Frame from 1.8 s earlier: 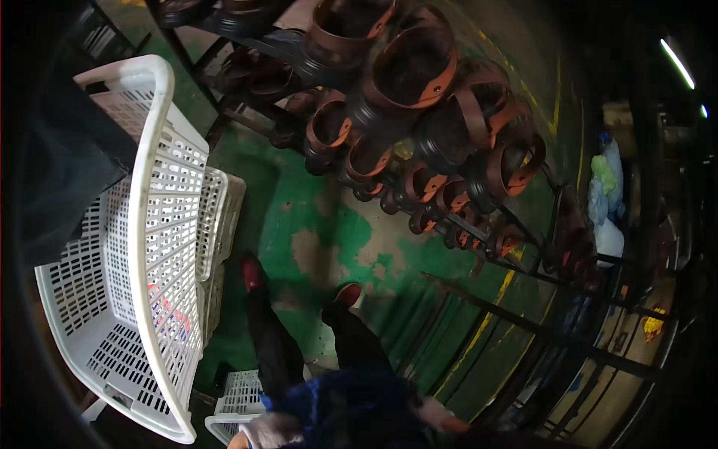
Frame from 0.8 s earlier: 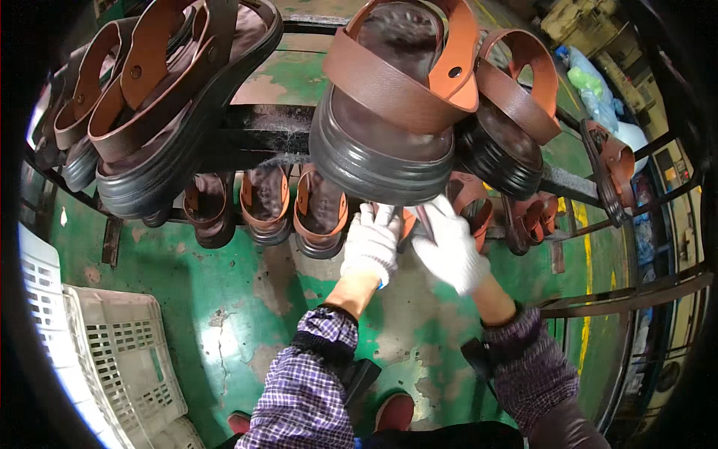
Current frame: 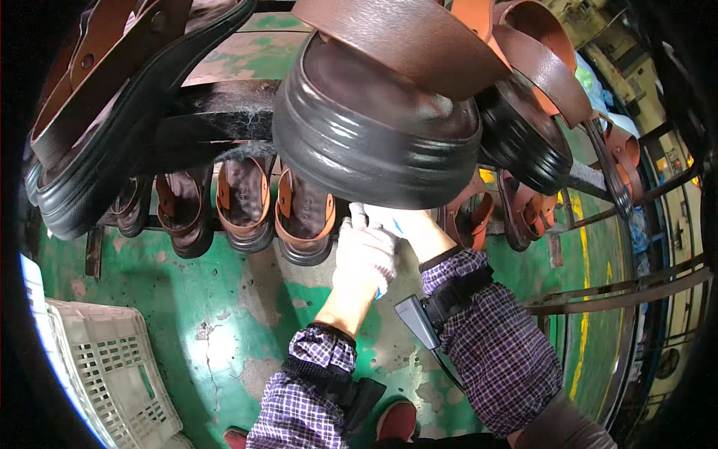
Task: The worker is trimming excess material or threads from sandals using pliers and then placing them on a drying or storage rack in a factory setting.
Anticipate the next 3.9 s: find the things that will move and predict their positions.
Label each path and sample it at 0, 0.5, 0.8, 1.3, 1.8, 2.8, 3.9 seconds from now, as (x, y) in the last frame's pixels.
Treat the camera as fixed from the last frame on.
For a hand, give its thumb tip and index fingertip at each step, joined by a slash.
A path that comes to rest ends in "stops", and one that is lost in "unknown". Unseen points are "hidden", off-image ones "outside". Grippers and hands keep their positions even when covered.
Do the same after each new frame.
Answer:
red-handled pliers: hidden hidden (346, 230) (468, 288) (461, 242) hidden hidden
brown sandal with black sole: hidden hidden hidden (362, 197) (363, 192) (292, 210) (292, 210)
brown sandal with black sole: (469, 219) (469, 219) (469, 219) (469, 219) (478, 219) (363, 209) (347, 282)
brown sandal with black sole: (516, 211) (516, 211) (516, 211) (516, 211) (516, 211) (466, 214) (481, 269)
left hand: (383, 246)/(373, 230) (374, 243)/(369, 218) (366, 241)/(351, 219) (331, 286)/(317, 254) (354, 228)/(354, 220) (326, 329)/(317, 318) (353, 332)/(381, 339)
right hand: (366, 198)/(366, 196) (366, 203)/(373, 196) (345, 233)/(346, 219) (441, 305)/(445, 285) (451, 238)/(451, 233) (472, 238)/(462, 230) (474, 301)/(448, 299)

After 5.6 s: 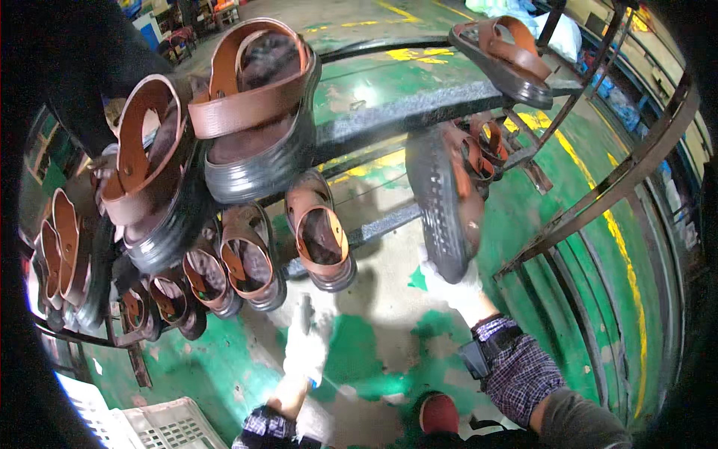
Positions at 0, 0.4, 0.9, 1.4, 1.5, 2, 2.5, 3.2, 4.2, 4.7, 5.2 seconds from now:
red-handled pliers: hidden (474, 162) (495, 179) (503, 183) (505, 198) (354, 267) (394, 205) (393, 163) hidden hidden hidden
brown sandal with black sole: (320, 230) (320, 230) (320, 230) (320, 230) (320, 230) (320, 230) (322, 213) (370, 187) hidden hidden hidden
brown sandal with black sole: (447, 202) (438, 170) stops
left hand: (327, 317)/(313, 295) outside outside outside outside outside outside outside unknown
right hand: (434, 252)/(432, 245) (462, 184)/(460, 179) (484, 178)/(480, 187) (500, 182)/(497, 188) (490, 201)/(489, 201) (349, 268)/(349, 265) (369, 218)/(371, 219) (381, 170)/(393, 178) unknown

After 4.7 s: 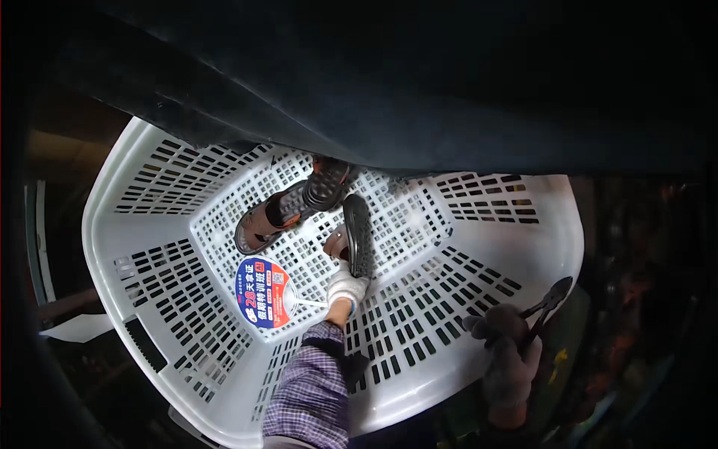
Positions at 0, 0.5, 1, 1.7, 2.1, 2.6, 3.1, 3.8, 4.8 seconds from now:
red-handled pliers: (541, 312) (443, 435) outside hidden outside (436, 445) (460, 432) (479, 421) hidden
brown cross-strap sandal: (352, 236) outside hidden outside outside outside (497, 391) (483, 408) (497, 387)
left hand: (365, 277)/(345, 262) outside outside outside outside (431, 441)/(441, 433) (394, 432)/(391, 423) outside outside
right hand: (493, 344)/(485, 319) outside/(433, 441) outside unknown

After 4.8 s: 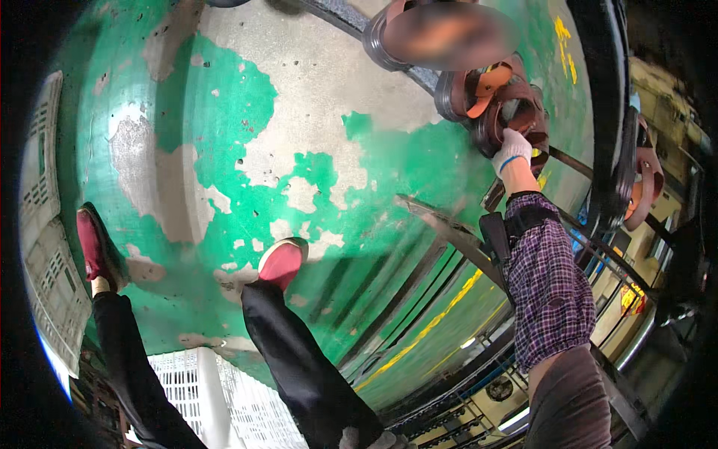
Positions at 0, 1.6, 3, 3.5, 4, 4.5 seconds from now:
left hand: outside/(412, 443) outside unknown

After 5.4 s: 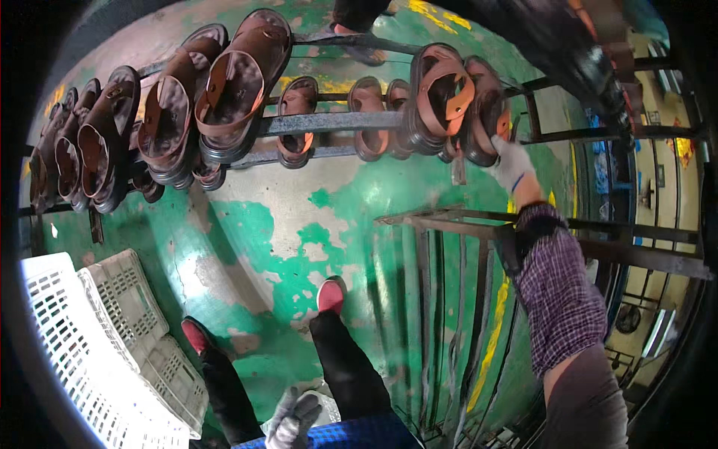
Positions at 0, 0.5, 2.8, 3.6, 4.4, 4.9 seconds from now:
red-handled pliers: (163, 444) (239, 334) hidden hidden hidden hidden
brown cross-strap sandal: hidden hidden hidden hidden (323, 214) (312, 142)
right hand: (488, 145)/(485, 139) (236, 361)/(223, 321) unknown

